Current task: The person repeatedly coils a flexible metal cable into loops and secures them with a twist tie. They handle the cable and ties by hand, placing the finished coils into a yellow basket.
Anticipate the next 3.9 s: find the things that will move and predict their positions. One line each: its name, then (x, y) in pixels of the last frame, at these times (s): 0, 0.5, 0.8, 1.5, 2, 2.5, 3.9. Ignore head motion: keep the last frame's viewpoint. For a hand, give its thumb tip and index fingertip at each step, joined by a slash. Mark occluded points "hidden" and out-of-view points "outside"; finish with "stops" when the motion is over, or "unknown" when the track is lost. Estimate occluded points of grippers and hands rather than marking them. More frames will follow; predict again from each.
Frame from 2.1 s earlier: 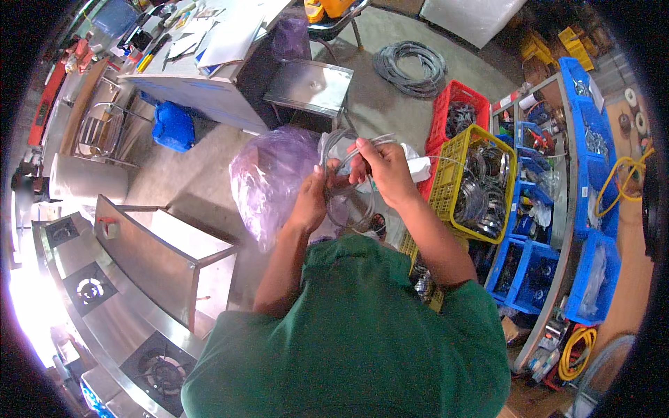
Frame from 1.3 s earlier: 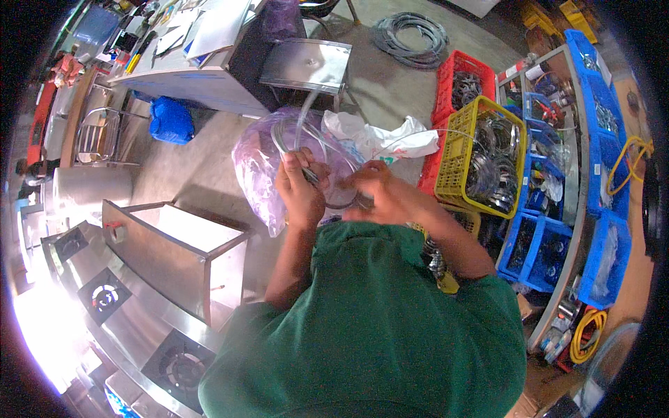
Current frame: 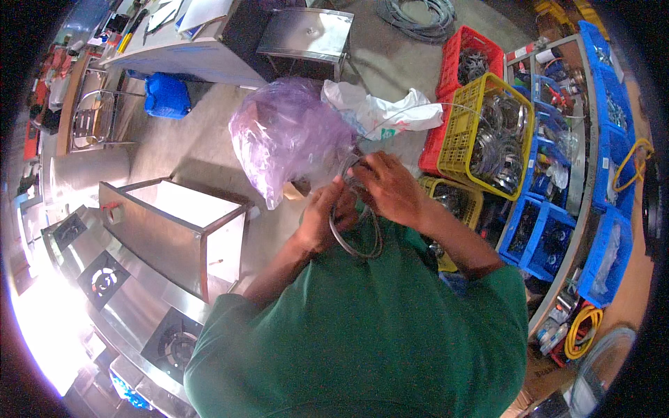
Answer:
coiled grey metal cable: (355, 209) (349, 200) (347, 198) (341, 177) (339, 183) (353, 201) (359, 199)
left hand: (334, 175)/(337, 201) (326, 184)/(332, 213) (317, 177)/(329, 202) (313, 171)/(328, 187) (318, 171)/(327, 193) (326, 183)/(330, 206) (330, 177)/(339, 195)
right hand: (362, 186)/(357, 171) (387, 177)/(391, 164) (364, 216)/(369, 183) (348, 212)/(354, 201) (353, 211)/(355, 191) (393, 184)/(390, 171) (391, 183)/(403, 175)

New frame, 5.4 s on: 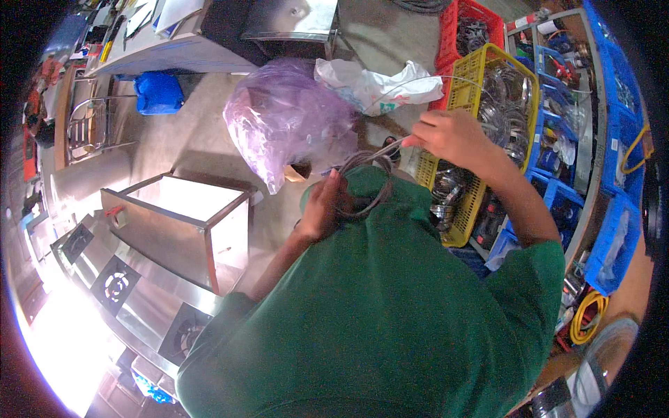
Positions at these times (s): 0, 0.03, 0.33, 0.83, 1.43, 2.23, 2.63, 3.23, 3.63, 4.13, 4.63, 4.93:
coiled grey metal cable: (363, 184) (362, 183) (361, 170) (359, 161) (357, 141) (351, 124) (357, 114) (353, 115) (353, 124) (354, 111) (350, 95) (345, 112)
left hand: (334, 169)/(342, 192) (332, 169)/(341, 192) (326, 160)/(338, 180) (318, 139)/(322, 168) (308, 114)/(316, 145) (305, 100)/(315, 131) (311, 105)/(329, 128) (307, 102)/(322, 127) (290, 95)/(301, 126) (312, 90)/(333, 123) (291, 94)/(313, 111) (306, 121)/(325, 127)
right hand: (410, 144)/(427, 133) (409, 146)/(426, 137) (410, 150)/(421, 147) (418, 117)/(419, 109) (399, 92)/(388, 101) (388, 108)/(375, 113) (377, 119)/(367, 116) (377, 136)/(377, 134) (417, 153)/(427, 140) (384, 137)/(384, 139) (392, 120)/(385, 126) (384, 119)/(381, 126)

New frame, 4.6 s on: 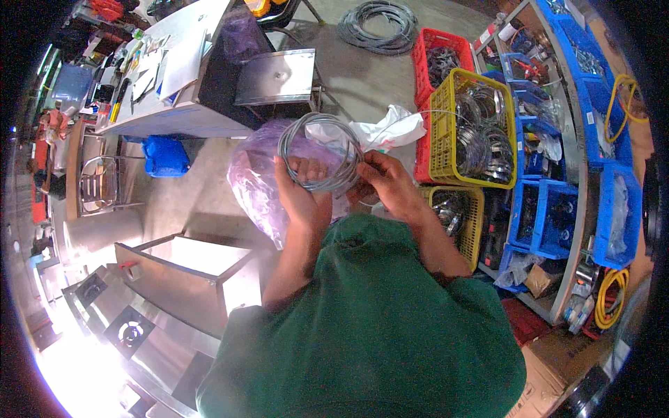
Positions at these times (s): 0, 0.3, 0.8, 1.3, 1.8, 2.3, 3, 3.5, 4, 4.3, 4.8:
coiled grey metal cable: (320, 153) (323, 167) (319, 194) (342, 204) (337, 213) (348, 215) (353, 210) (357, 211) (354, 219) stops
left hand: (273, 158)/(292, 170) (291, 180)/(309, 183) (339, 216)/(335, 203) (348, 222)/(343, 212) (355, 229)/(357, 215) (340, 191)/(346, 197) (343, 197)/(342, 194) (339, 196)/(342, 198) (336, 207)/(334, 204) (335, 209)/(330, 205) (336, 215)/(338, 208)
right hand: (358, 167)/(356, 173) (355, 168)/(356, 175) (347, 192)/(349, 198) (358, 209)/(357, 206) (359, 228)/(356, 221) (352, 200)/(352, 189) (363, 164)/(363, 165) (372, 159)/(369, 159) (353, 186)/(345, 179) (350, 197)/(344, 189) (352, 208)/(352, 200)

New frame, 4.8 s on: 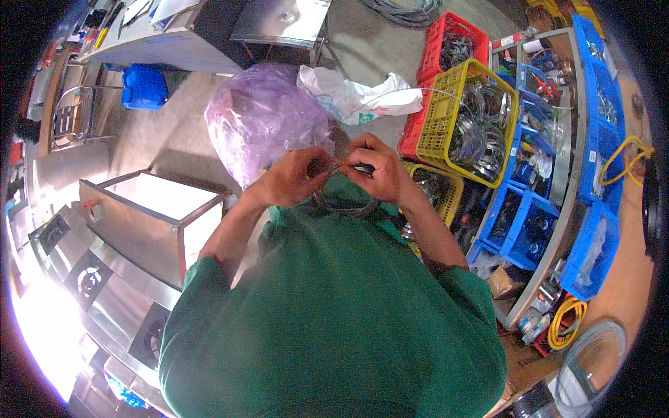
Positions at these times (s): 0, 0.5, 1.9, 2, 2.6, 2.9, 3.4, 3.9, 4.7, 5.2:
coiled grey metal cable: (346, 189) (349, 189) (358, 191) (357, 192) (364, 191) (365, 205) (343, 205) (345, 203) (353, 205) (353, 213)
left hand: (325, 176)/(329, 168) (332, 174)/(328, 167) (342, 169)/(337, 163) (343, 170)/(338, 163) (354, 178)/(351, 167) (354, 199)/(355, 187) (350, 202)/(348, 191) (346, 184)/(342, 172) (350, 185)/(348, 174) (347, 201)/(346, 190)
right hand: (345, 171)/(347, 163) (345, 166)/(350, 158) (352, 168)/(360, 152) (353, 168)/(362, 154) (367, 181)/(375, 164) (366, 212)/(380, 193) (355, 209)/(357, 189) (358, 187)/(356, 175) (370, 182)/(361, 177) (364, 194)/(363, 196)

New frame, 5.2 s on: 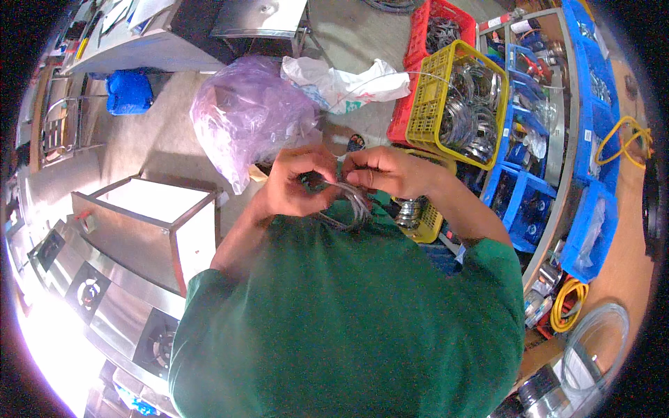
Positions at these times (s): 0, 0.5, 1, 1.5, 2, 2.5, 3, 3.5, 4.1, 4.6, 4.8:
coiled grey metal cable: (339, 204) (342, 204) (330, 183) (324, 181) (348, 175) (349, 172) (346, 181) (350, 192) (353, 197) (355, 204) (355, 205)
left hand: (332, 191)/(330, 179) (344, 195)/(341, 180) (332, 156)/(328, 151) (321, 154)/(315, 149) (326, 150)/(323, 143) (322, 150)/(318, 151) (330, 151)/(324, 154) (340, 166)/(332, 165) (346, 171)/(339, 169) (351, 181)/(344, 179) (352, 183)/(343, 181)
right hand: (349, 182)/(349, 185) (353, 178)/(351, 180) (358, 146)/(339, 151) (355, 145)/(352, 132) (395, 126)/(388, 124) (409, 120)/(399, 114) (378, 154)/(370, 146) (372, 180)/(373, 171) (384, 189)/(387, 184) (379, 191)/(386, 189) (377, 189)/(387, 187)

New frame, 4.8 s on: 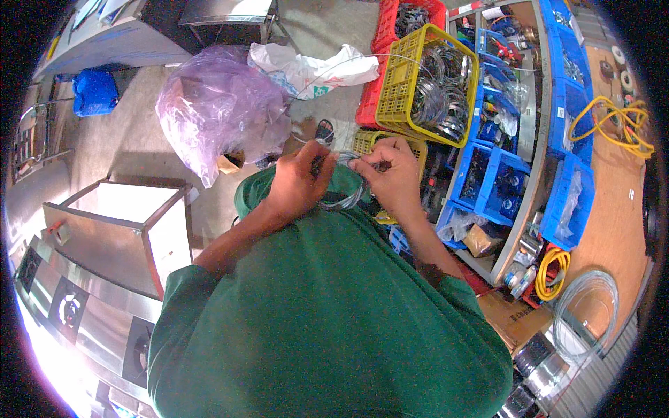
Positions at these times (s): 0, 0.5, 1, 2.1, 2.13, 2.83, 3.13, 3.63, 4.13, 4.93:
coiled grey metal cable: (337, 181) (346, 187) (346, 172) (380, 61) (389, 48) hidden hidden hidden hidden hidden
long loose grey metal cable: (353, 59) (353, 59) (353, 59) (353, 59) (353, 59) (353, 59) (353, 59) (345, 75) (338, 55) (245, 84)
left hand: (332, 158)/(323, 157) (343, 167)/(333, 164) (340, 151)/(334, 145) (263, 112)/(261, 110) (259, 115)/(256, 112) (299, 158)/(290, 156) (296, 198)/(269, 187) (285, 186)/(261, 178) (330, 141)/(320, 133) (198, 382)/(210, 374)
right hand: (358, 162)/(368, 160) (371, 184)/(374, 168) (375, 156)/(355, 165) (389, 51)/(386, 56) (401, 40)/(398, 43) (329, 146)/(327, 148) (330, 137)/(334, 143) (292, 151)/(295, 156) (329, 101)/(323, 112) (349, 42)/(345, 43)

